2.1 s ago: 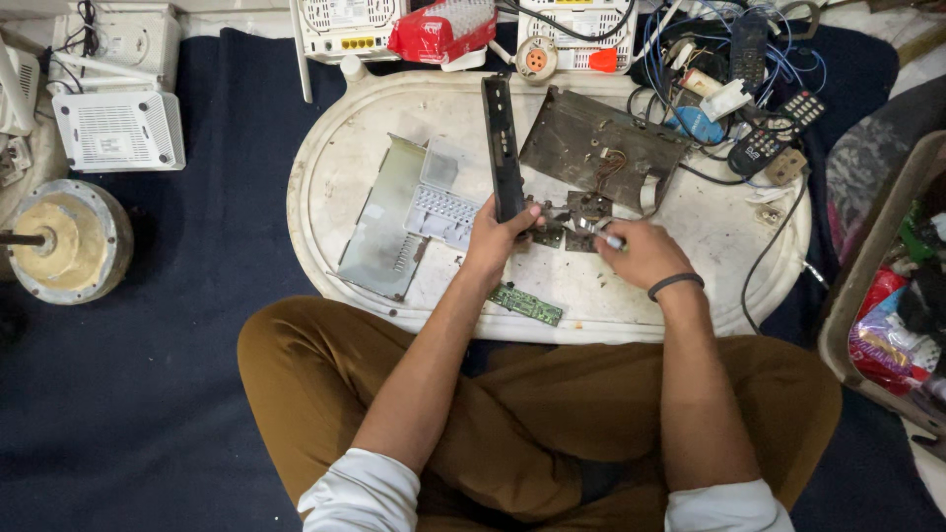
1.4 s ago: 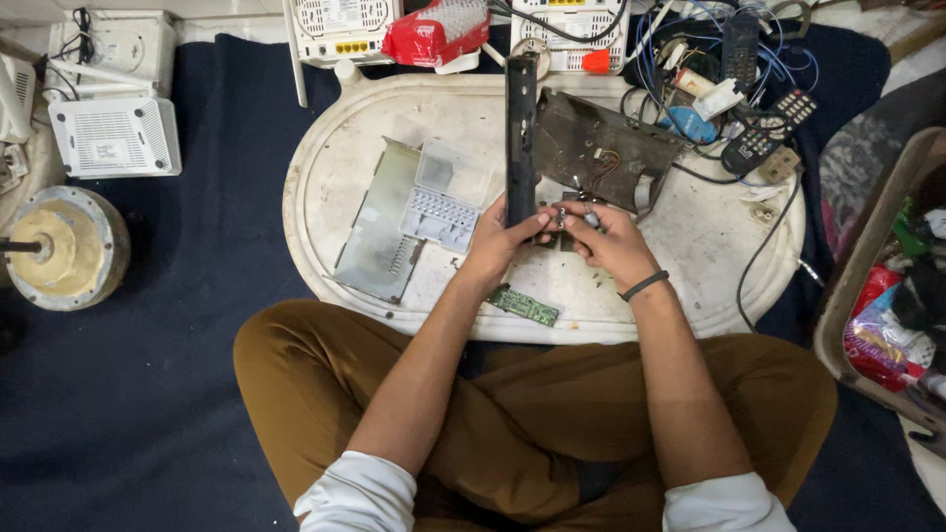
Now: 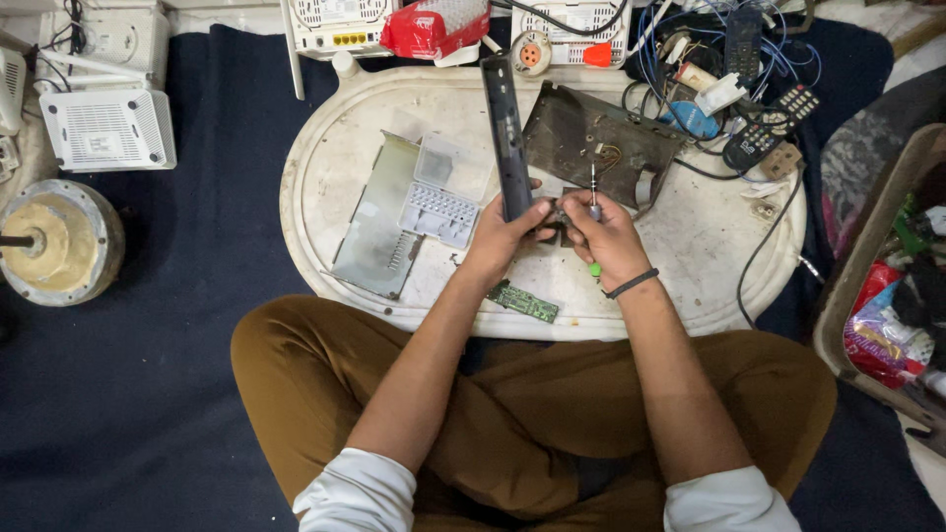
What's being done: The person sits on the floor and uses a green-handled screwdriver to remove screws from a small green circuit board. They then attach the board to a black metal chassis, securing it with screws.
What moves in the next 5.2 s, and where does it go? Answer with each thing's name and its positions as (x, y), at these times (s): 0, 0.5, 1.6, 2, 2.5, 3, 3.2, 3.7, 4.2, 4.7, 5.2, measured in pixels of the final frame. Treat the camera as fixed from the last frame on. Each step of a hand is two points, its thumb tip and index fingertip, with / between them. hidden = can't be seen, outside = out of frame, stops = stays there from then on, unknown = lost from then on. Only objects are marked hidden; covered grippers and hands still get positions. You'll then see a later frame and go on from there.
long black plastic panel: (506, 139) (484, 141) (489, 142) (491, 142) (482, 141) (495, 145) (492, 152) (487, 149) (494, 148) (505, 157) (510, 161)
green-handled screwdriver: (594, 213) (583, 218) (585, 218) (588, 220) (592, 221) (616, 224) (618, 231) (617, 223) (607, 226) (605, 230) (598, 236)
circuit board with connectors: (551, 225) (544, 214) (544, 216) (546, 218) (545, 219) (547, 215) (547, 217) (546, 197) stops
left hand: (542, 207)/(539, 187) (529, 199)/(522, 185) (535, 203)/(527, 185) (535, 205)/(527, 185) (529, 198)/(518, 182) (526, 200)/(523, 204) (518, 206)/(517, 218) (517, 195)/(518, 204) (524, 192)/(523, 200) (533, 206)/(533, 212) (535, 214)/(540, 215)
right hand: (568, 203)/(561, 205) (551, 225)/(545, 201) (556, 220)/(542, 205) (557, 220)/(546, 204) (564, 220)/(554, 203) (589, 220)/(576, 202) (591, 224)/(578, 204) (596, 210)/(584, 195) (583, 218)/(575, 201) (581, 223)/(573, 203) (577, 233)/(569, 211)

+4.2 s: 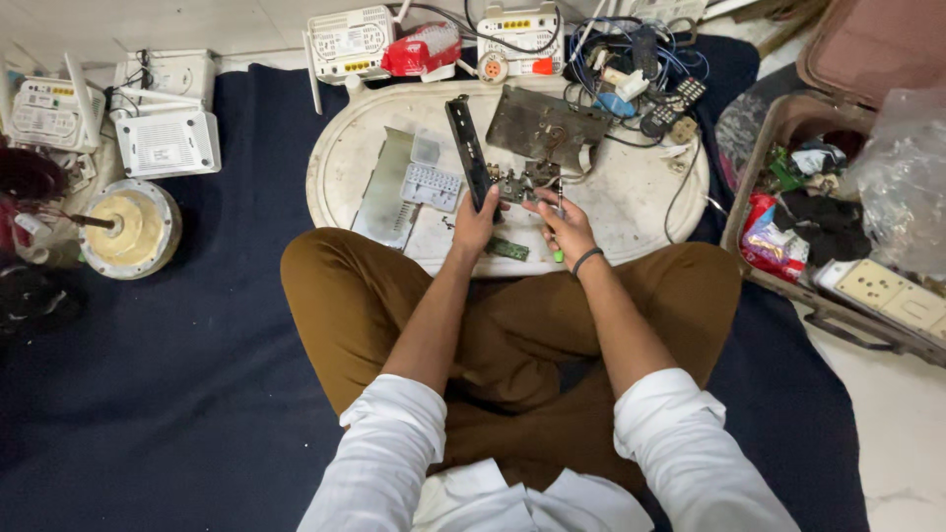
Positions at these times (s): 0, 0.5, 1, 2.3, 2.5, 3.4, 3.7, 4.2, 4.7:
long black plastic panel: (470, 154) (480, 161) (483, 164) (500, 157) (497, 145) (497, 136) (502, 135) stops
green-handled screwdriver: (560, 211) (559, 215) (554, 219) (550, 216) (546, 208) (531, 193) (527, 195) (527, 196) (535, 193)
left hand: (496, 188)/(496, 194) (503, 199)/(504, 204) (505, 204)/(510, 206) (481, 192)/(512, 201) (478, 182)/(510, 189) (482, 171)/(512, 177) (485, 175)/(507, 176) (485, 168)/(506, 174) (484, 164)/(506, 177)
right hand: (541, 206)/(535, 193) (540, 209)/(534, 195) (537, 218)/(532, 201) (523, 217)/(524, 201) (519, 208)/(523, 192) (508, 192)/(517, 170) (504, 201)/(515, 180) (510, 199)/(511, 173) (515, 192)/(516, 179)

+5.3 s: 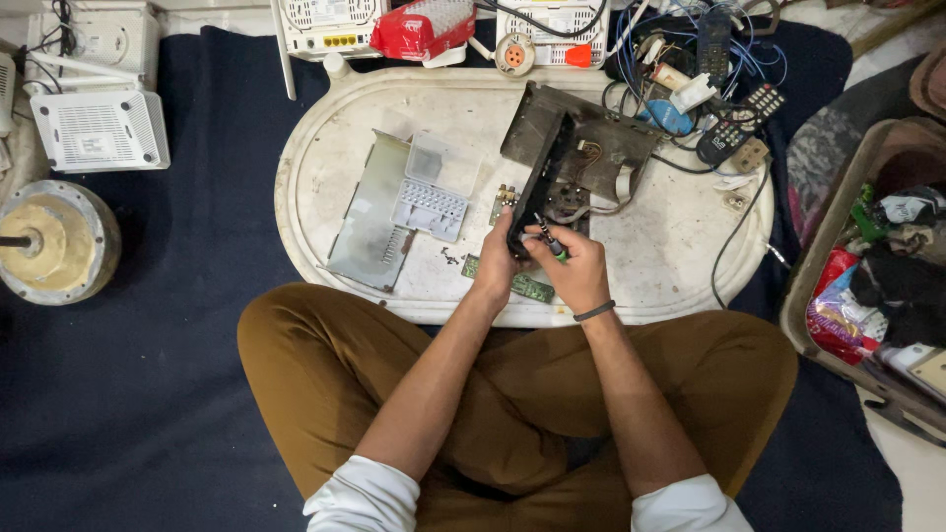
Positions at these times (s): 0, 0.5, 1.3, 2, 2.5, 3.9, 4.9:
long black plastic panel: (541, 180) (543, 183) (541, 175) (551, 184) (556, 171) (561, 163) (563, 164)
green-handled screwdriver: (553, 244) (553, 245) (559, 240) (554, 241) (560, 237) (575, 227) (573, 227)
left hand: (503, 212)/(532, 226) (506, 213)/(529, 224) (507, 210)/(533, 227) (506, 216)/(528, 226) (513, 216)/(531, 213) (529, 212)/(532, 217) (525, 214)/(531, 216)
right hand: (528, 244)/(531, 229) (528, 243)/(533, 230) (539, 233)/(530, 230) (532, 240)/(527, 232) (540, 237)/(536, 228) (559, 222)/(551, 218) (555, 222)/(548, 216)

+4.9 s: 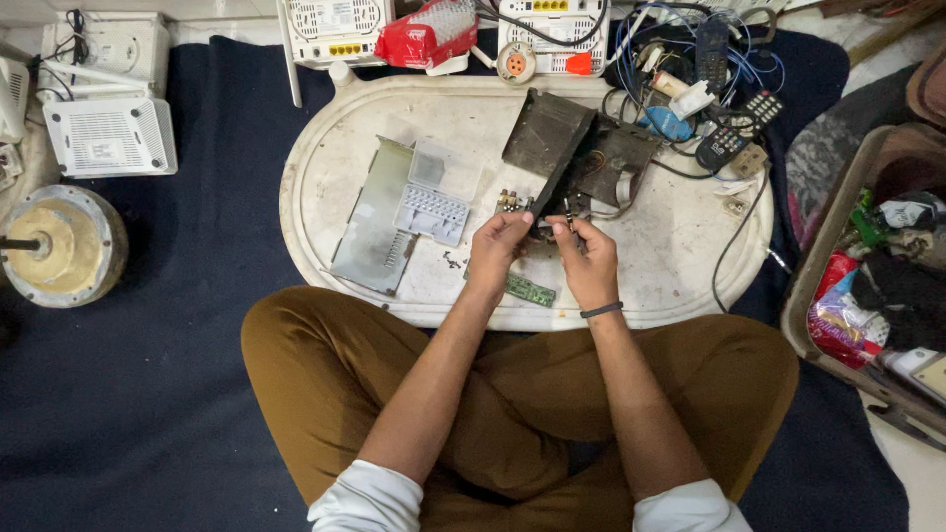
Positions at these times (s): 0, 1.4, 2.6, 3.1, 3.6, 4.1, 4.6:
long black plastic panel: (563, 170) (585, 180) (605, 197) (605, 199) (606, 207) (605, 213) (601, 221)
left hand: (526, 219)/(532, 221) (521, 219)/(531, 227) (535, 227)/(534, 225) (548, 232)/(543, 218) (543, 227)/(545, 218) (526, 216)/(540, 228) (527, 229)/(536, 222)

